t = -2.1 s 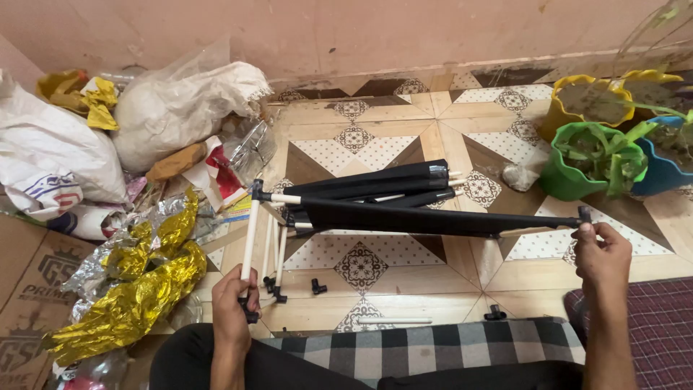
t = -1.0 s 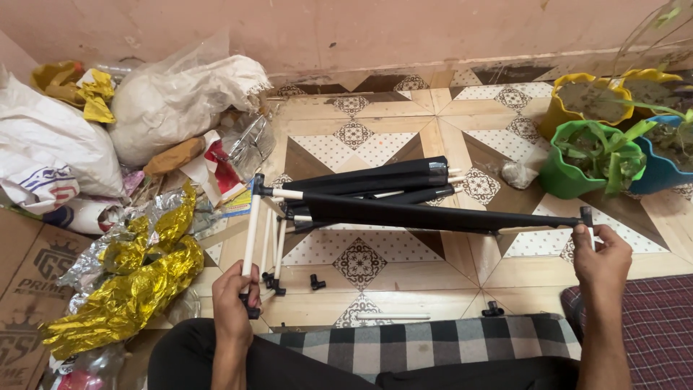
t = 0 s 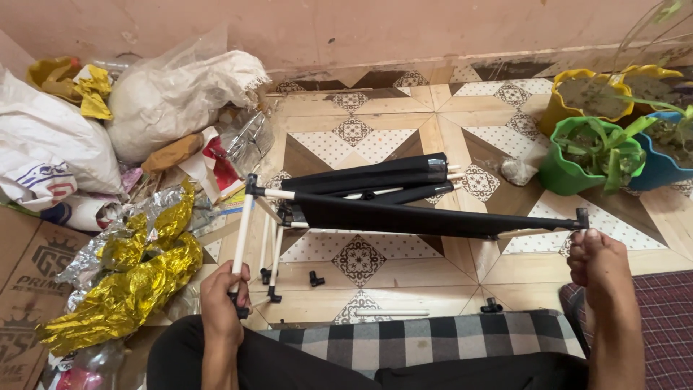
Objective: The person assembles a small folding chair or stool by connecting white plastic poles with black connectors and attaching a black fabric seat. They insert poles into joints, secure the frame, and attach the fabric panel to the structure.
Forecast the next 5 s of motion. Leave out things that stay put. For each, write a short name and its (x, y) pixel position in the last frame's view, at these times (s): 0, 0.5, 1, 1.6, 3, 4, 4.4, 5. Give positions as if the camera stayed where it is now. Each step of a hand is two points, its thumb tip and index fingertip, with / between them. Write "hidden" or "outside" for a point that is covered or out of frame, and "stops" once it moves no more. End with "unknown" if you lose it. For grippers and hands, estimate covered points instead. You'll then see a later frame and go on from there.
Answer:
black fabric panel with white pole frame: (412, 219) (408, 219) (406, 219) (403, 217) (404, 210) (395, 202) (395, 210) (394, 216)
short white plastic pole: (586, 277) (586, 277) (585, 274) (579, 280) (599, 271) (582, 271) (579, 273) (565, 269)
short white plastic pole: (241, 244) (236, 244) (233, 245) (226, 241) (217, 241) (207, 240) (210, 240) (226, 240)
black plastic corner connector: (240, 309) (236, 310) (232, 308) (225, 306) (216, 305) (211, 306) (211, 304) (226, 299)
black plastic corner connector: (253, 186) (249, 187) (246, 187) (239, 184) (230, 183) (216, 176) (221, 181) (239, 185)
left hand: (232, 273)/(249, 276) (227, 273)/(244, 273) (224, 272)/(240, 273) (216, 271)/(233, 269) (207, 269)/(226, 266) (200, 271)/(218, 264) (204, 271)/(221, 264) (222, 268)/(236, 261)
right hand: (590, 228)/(577, 243) (591, 229)/(559, 237) (588, 233)/(579, 250) (576, 236)/(573, 258) (614, 241)/(616, 264) (598, 233)/(595, 260) (586, 230)/(588, 259) (572, 239)/(560, 265)

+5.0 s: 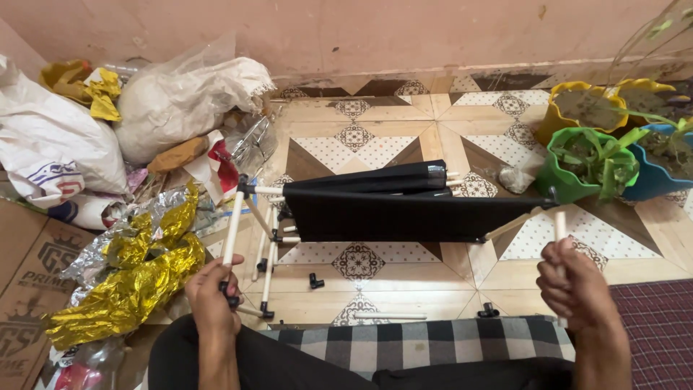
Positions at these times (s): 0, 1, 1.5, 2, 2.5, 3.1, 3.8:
black fabric panel with white pole frame: (395, 217) (410, 202) (410, 202) (410, 202) (410, 202) (410, 202) (416, 186)
short white plastic pole: (561, 269) (475, 245) (347, 275) (241, 229) hidden hidden (274, 238)
short white plastic pole: (231, 238) (266, 228) (266, 228) (266, 228) (266, 228) (266, 228) (321, 244)
black plastic corner connector: (230, 296) (255, 287) (267, 282) (267, 282) (267, 282) (267, 282) (349, 293)
black plastic corner connector: (244, 185) (271, 180) (271, 180) (271, 180) (271, 180) (271, 180) (299, 200)
left hand: (226, 265)/(240, 258) (264, 261)/(247, 247) (352, 273)/(367, 276) (247, 224)/(242, 221) (283, 241)/(273, 239) (256, 217)/(275, 219) (320, 237)/(343, 242)
right hand: (568, 240)/(556, 266) (482, 252)/(461, 250) (385, 296)/(376, 307) (408, 281)/(398, 294) (420, 277)/(413, 285) (409, 280)/(402, 290) (346, 302)/(333, 300)

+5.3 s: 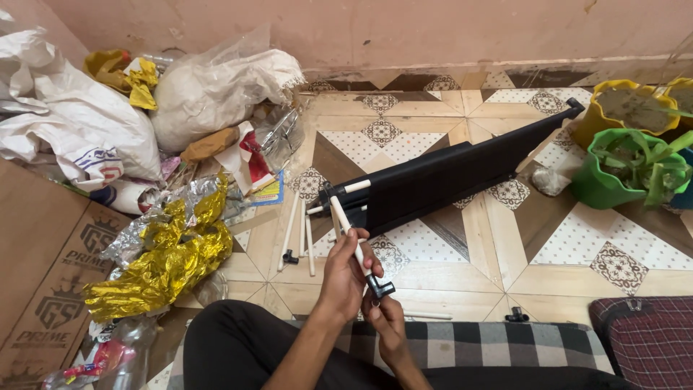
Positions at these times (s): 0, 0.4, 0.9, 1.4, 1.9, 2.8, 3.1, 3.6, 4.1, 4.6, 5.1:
black fabric panel with white pole frame: (449, 177) (448, 174) (448, 184) (430, 177) (434, 193) (433, 197) (439, 193) stops
short white plastic pole: (353, 239) (367, 222) (374, 230) (397, 252) (384, 245) (375, 239) (392, 247) (396, 246) (384, 239) stops
black plastic corner connector: (380, 288) (401, 274) (416, 262) hidden hidden hidden hidden (448, 301) (432, 292) stops
black plastic corner connector: (330, 193) (341, 179) (335, 207) (370, 199) (330, 200) (326, 196) (335, 197) (338, 190) (331, 191) stops
left hand: (348, 230)/(368, 236) (364, 254)/(379, 260) (424, 315)/(426, 321) (411, 267)/(416, 262) (393, 249)/(400, 247) (375, 237)/(386, 238) (374, 231)/(391, 235) (382, 230)/(393, 228) (430, 279)/(418, 270) (428, 263)/(407, 266) (431, 269)/(416, 271)
right hand: (375, 311)/(369, 316) (406, 302)/(386, 294) (423, 284)/(407, 284) (419, 291)/(405, 293) (427, 285)/(423, 276) (403, 272)/(407, 267) (422, 288)/(414, 272) (455, 271)/(436, 279) (456, 270)/(441, 284) (444, 266)/(435, 282) (444, 266)/(432, 280)

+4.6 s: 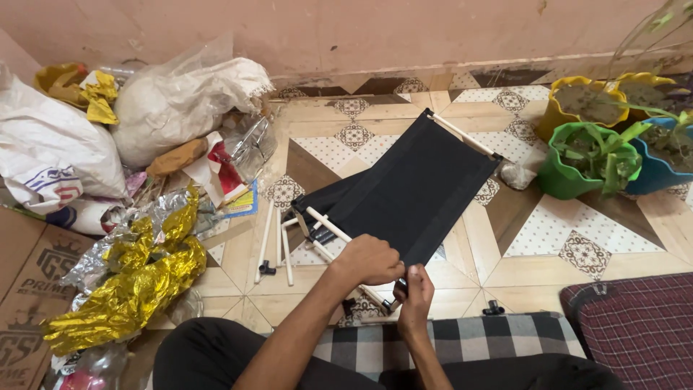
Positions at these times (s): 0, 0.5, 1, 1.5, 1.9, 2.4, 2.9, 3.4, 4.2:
left hand: (400, 263)/(381, 268) (403, 269)/(389, 272) (406, 261)/(383, 270) (414, 266)/(390, 276) (417, 263)/(381, 278) (413, 272)/(385, 268) (415, 262)/(377, 271) (398, 265)/(383, 266) (374, 230)/(376, 215)

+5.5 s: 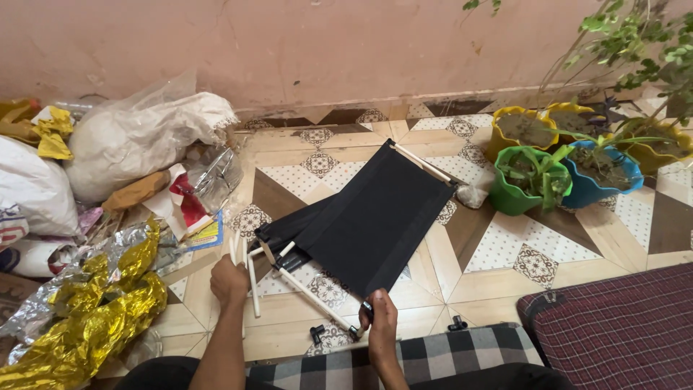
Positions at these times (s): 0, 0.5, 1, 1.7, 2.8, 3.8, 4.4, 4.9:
short white plastic pole: (234, 265) (242, 282) (246, 283) (254, 291) stops
black plastic corner connector: (367, 310) (367, 310) (366, 308) (374, 301) (456, 280) (471, 285) (466, 285) (477, 302)
black plastic corner connector: (262, 232) (262, 232) (262, 231) (263, 226) (296, 245) (306, 260) (298, 275) (258, 279)
left hand: (242, 266)/(235, 263) (242, 271)/(233, 261) (246, 256)/(231, 249) (259, 228)/(269, 223) (300, 248)/(304, 255) (309, 268)/(309, 259) (308, 259)/(312, 257) (316, 267)/(307, 260)
right hand: (380, 290)/(369, 308) (380, 291)/(368, 308) (378, 296)/(366, 309) (377, 309)/(358, 304) (454, 286)/(445, 279) (468, 286)/(462, 278) (464, 286)/(459, 276) (453, 286)/(464, 269)

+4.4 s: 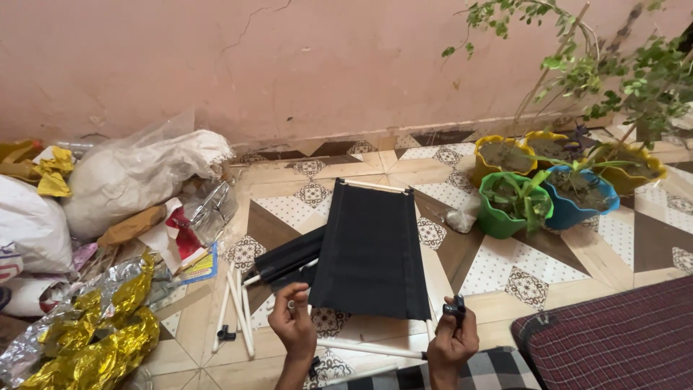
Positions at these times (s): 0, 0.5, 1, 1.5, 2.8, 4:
black plastic corner connector: (455, 310) (467, 327) (444, 325) (422, 324) hidden hidden
black plastic corner connector: (291, 305) (253, 315) stops
left hand: (301, 289)/(304, 287) (308, 296)/(300, 290) (401, 342)/(401, 338) outside (252, 295)/(253, 280) (254, 292)/(255, 294)
right hand: (453, 311)/(448, 301) (443, 312)/(453, 294) (426, 321)/(419, 308) (461, 304)/(451, 307) (467, 320)/(475, 317) (449, 308)/(448, 309)

